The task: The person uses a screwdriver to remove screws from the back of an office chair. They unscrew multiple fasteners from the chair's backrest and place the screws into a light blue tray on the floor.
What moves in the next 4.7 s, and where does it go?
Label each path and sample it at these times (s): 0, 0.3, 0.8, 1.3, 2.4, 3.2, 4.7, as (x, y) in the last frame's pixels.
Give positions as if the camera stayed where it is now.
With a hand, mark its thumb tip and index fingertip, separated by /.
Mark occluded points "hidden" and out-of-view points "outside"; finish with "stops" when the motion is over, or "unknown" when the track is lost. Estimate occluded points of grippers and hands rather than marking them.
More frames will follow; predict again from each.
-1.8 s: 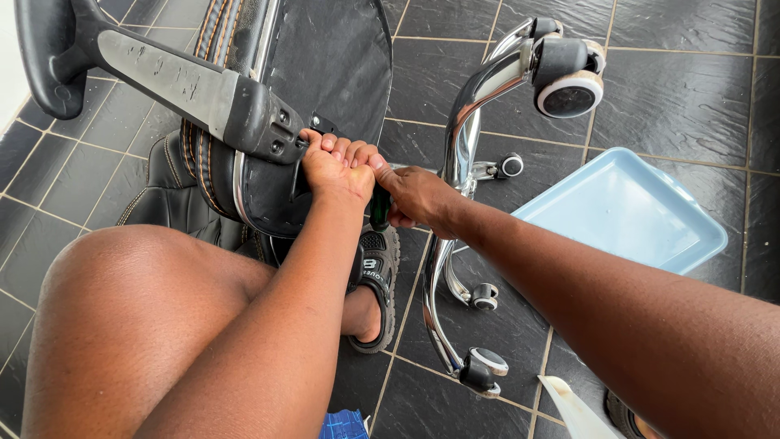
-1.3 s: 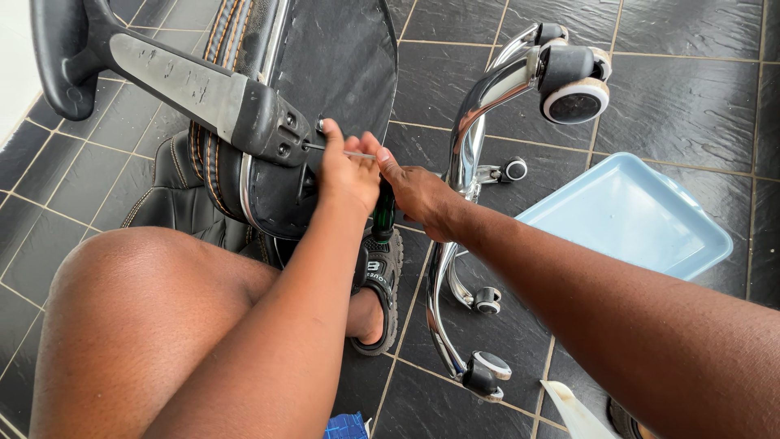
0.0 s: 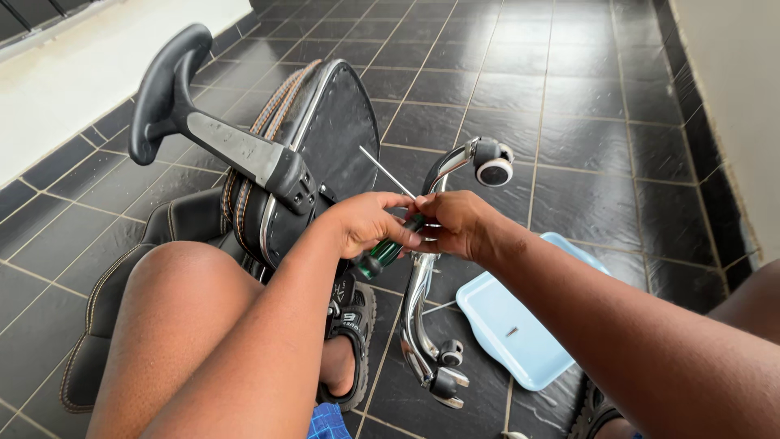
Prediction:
green and black screwdriver handle: (388, 249) (371, 243) (392, 226) (415, 234) (445, 225) (453, 206) (461, 211)
long silver hex key: (389, 174) (414, 182) (427, 184) (445, 193) (457, 176) (407, 171) (425, 196)
left hand: (415, 242)/(421, 211) (400, 243)/(408, 210) (428, 211)/(434, 199) (451, 213)/(450, 214) (459, 182)/(460, 176) (439, 168)/(447, 176) (463, 192)/(456, 203)
right hand: (423, 196)/(412, 209) (453, 194)/(444, 204) (464, 201)/(456, 212) (478, 211)/(477, 220) (459, 209)/(459, 225) (455, 207)/(455, 214) (462, 233)/(464, 205)

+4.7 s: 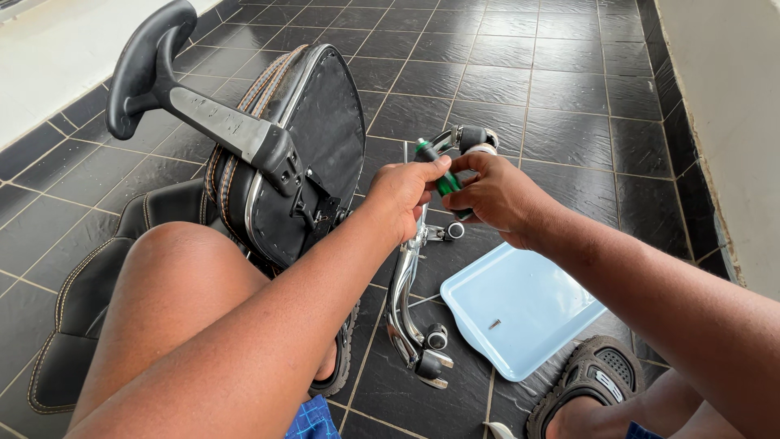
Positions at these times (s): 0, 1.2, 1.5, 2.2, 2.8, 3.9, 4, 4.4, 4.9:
green and black screwdriver handle: (444, 179) (410, 221) (391, 228) (415, 202) (414, 257) (382, 228) (391, 223) (399, 216) (405, 201)
long silver hex key: (406, 165) (387, 185) (383, 209) (403, 176) (335, 217) (357, 271) (339, 265) (262, 238) hidden
black office chair with chrome wheeled base: (319, 198) (319, 198) (319, 198) (319, 198) (314, 202) (332, 202) (335, 199) (334, 201) (338, 193)
left hand: (446, 159)/(438, 172) (426, 198)/(410, 190) (419, 237)/(400, 232) (423, 156)/(431, 179) (338, 233)/(329, 232) (352, 219)/(359, 235) (358, 213)/(361, 234) (298, 248)/(276, 248) (325, 255)/(307, 268)
right hand: (444, 202)/(447, 174) (478, 166)/(482, 141) (475, 172)/(484, 147) (417, 216)/(402, 209) (391, 274)/(387, 265) (354, 221)/(357, 237) (365, 218)/(364, 230) (375, 217)/(377, 227) (383, 200)/(381, 207)

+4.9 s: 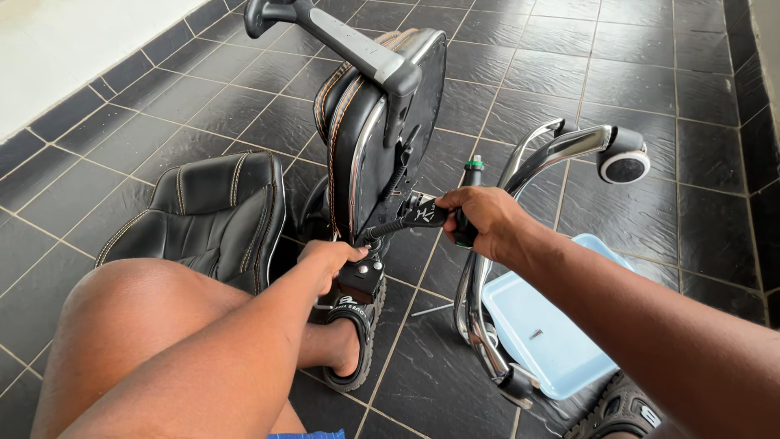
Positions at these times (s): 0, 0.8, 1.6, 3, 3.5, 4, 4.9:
green and black screwdriver handle: (468, 201) (478, 190) (518, 160) (504, 213) (525, 188) (541, 150) (495, 180)
long silver hex key: hidden hidden hidden (375, 192) (386, 177) (400, 159) (404, 165)
black office chair with chrome wheeled base: (400, 185) (405, 176) (423, 161) (478, 154) (487, 145) (486, 147) (481, 164)
left hand: (365, 249)/(344, 261) (359, 224)/(328, 212) (384, 199)/(360, 206) (386, 194)/(390, 183) (414, 237)/(374, 186) (433, 196)/(396, 175) (439, 204)/(403, 196)
right hand: (442, 198)/(439, 204) (451, 187)/(449, 194) (491, 150)/(494, 154) (483, 204)/(479, 196) (505, 177)/(498, 166) (523, 141)/(518, 126) (471, 176)/(471, 167)

